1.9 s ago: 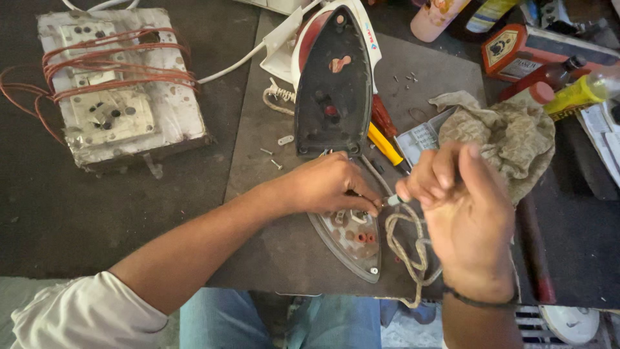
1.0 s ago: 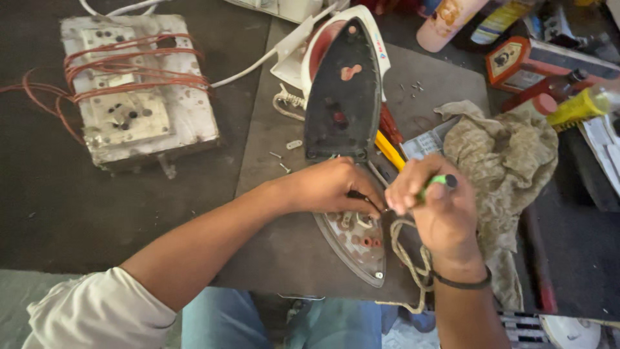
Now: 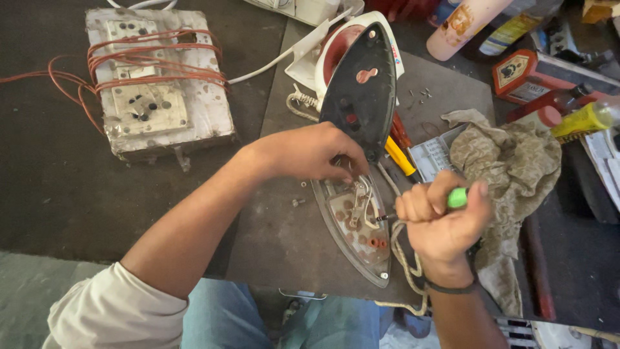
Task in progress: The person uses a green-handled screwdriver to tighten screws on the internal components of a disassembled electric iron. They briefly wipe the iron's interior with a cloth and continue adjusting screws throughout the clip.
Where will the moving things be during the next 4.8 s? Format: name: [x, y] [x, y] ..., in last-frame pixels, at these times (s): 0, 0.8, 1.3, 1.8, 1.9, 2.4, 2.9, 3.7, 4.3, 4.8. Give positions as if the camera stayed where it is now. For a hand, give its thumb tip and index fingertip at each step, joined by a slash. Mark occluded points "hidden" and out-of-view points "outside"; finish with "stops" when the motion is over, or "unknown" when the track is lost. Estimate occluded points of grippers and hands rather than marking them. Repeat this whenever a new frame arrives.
green-handled screwdriver: [431, 205] [369, 169] [366, 173] [366, 174] [366, 175] [366, 175] [371, 180] [373, 182] [418, 140] [406, 141]
opened iron soleplate with black cover: [355, 219] [356, 217] [355, 215] [354, 215] [354, 215] [354, 215] [356, 213] [356, 212] [357, 205] [355, 204]
left hand: [348, 183]/[365, 172] [321, 181]/[327, 175] [324, 181]/[328, 175] [321, 178]/[328, 175] [318, 174]/[325, 172] [326, 176]/[329, 172] [328, 176]/[329, 173] [320, 171]/[328, 172] [328, 187]/[329, 177] [357, 182]/[358, 173]
right hand: [491, 187]/[444, 215] [351, 184]/[347, 171] [345, 184]/[341, 173] [346, 185]/[342, 174] [347, 185]/[342, 174] [345, 186]/[343, 174] [352, 190]/[347, 179] [354, 191]/[347, 178] [411, 148]/[397, 139] [415, 141]/[410, 142]

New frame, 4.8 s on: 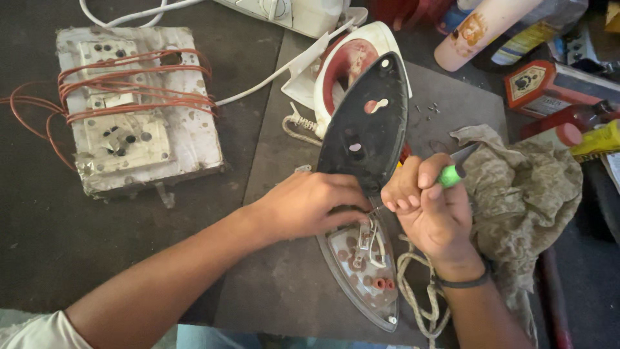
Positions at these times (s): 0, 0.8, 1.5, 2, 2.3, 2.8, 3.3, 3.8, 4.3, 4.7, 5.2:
green-handled screwdriver: [422, 188] [421, 196] [412, 203] [414, 209] [409, 208] [410, 203] [406, 203] [406, 204] [404, 206] [403, 216] [419, 227]
left hand: [362, 225]/[363, 213] [365, 223]/[365, 216] [365, 226]/[375, 217] [366, 228]/[373, 216] [365, 227]/[370, 215] [351, 244]/[355, 208] [346, 235]/[344, 212] [348, 231]/[339, 216] [349, 232]/[340, 218] [348, 235]/[343, 214] [349, 235]/[344, 214]
right hand: [433, 192]/[426, 188] [427, 203]/[416, 190] [423, 202]/[410, 181] [455, 161]/[453, 211] [455, 171]/[452, 211] [468, 156]/[436, 200] [458, 167]/[440, 216] [439, 177]/[448, 217] [450, 168]/[425, 214] [438, 210]/[401, 225] [431, 249]/[412, 235]

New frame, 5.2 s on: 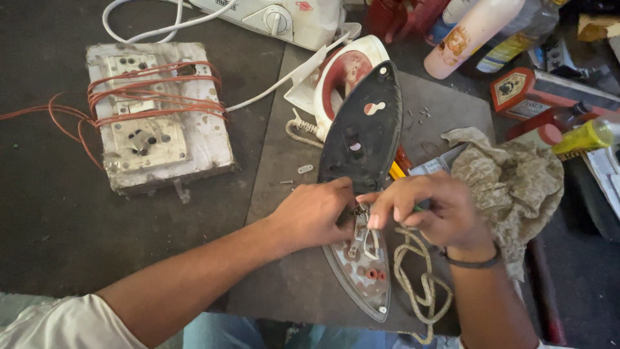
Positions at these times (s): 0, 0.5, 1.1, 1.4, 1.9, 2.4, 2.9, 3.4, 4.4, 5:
green-handled screwdriver: [405, 206] [398, 203] [420, 186] [415, 180] [418, 179] [432, 168] [431, 168] [419, 177] [407, 183] [399, 182]
left hand: [348, 227]/[342, 209] [339, 223]/[342, 211] [342, 225]/[349, 210] [346, 226]/[351, 209] [346, 212]/[351, 202] [347, 205]/[351, 198] [349, 201]/[346, 193] [350, 201]/[350, 195] [351, 210]/[357, 204] [352, 211]/[358, 203]
right hand: [415, 221]/[401, 215] [403, 207]/[398, 193] [450, 184]/[431, 150] [442, 176]/[427, 162] [446, 175]/[436, 158] [453, 152]/[454, 130] [447, 153]/[452, 136] [432, 165]/[437, 144] [400, 181]/[416, 144] [397, 182]/[402, 155]

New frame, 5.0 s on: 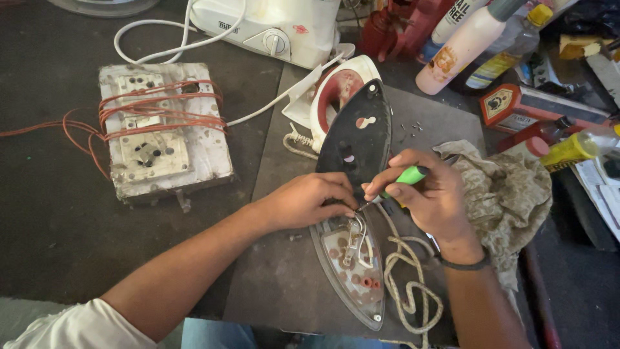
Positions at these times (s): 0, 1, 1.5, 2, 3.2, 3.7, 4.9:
green-handled screwdriver: [392, 188] [404, 194] [395, 194] [395, 201] [389, 197] [393, 203] [401, 194]
left hand: [349, 218]/[355, 210] [348, 217]/[359, 211] [352, 219]/[364, 210] [351, 217]/[361, 210] [349, 217]/[359, 211] [348, 217]/[357, 210] [340, 215]/[342, 211]
right hand: [391, 188]/[395, 162] [398, 200]/[404, 173] [393, 198]/[400, 177] [445, 160]/[422, 202] [421, 193]/[397, 183] [431, 171]/[419, 210] [419, 195]/[429, 177]

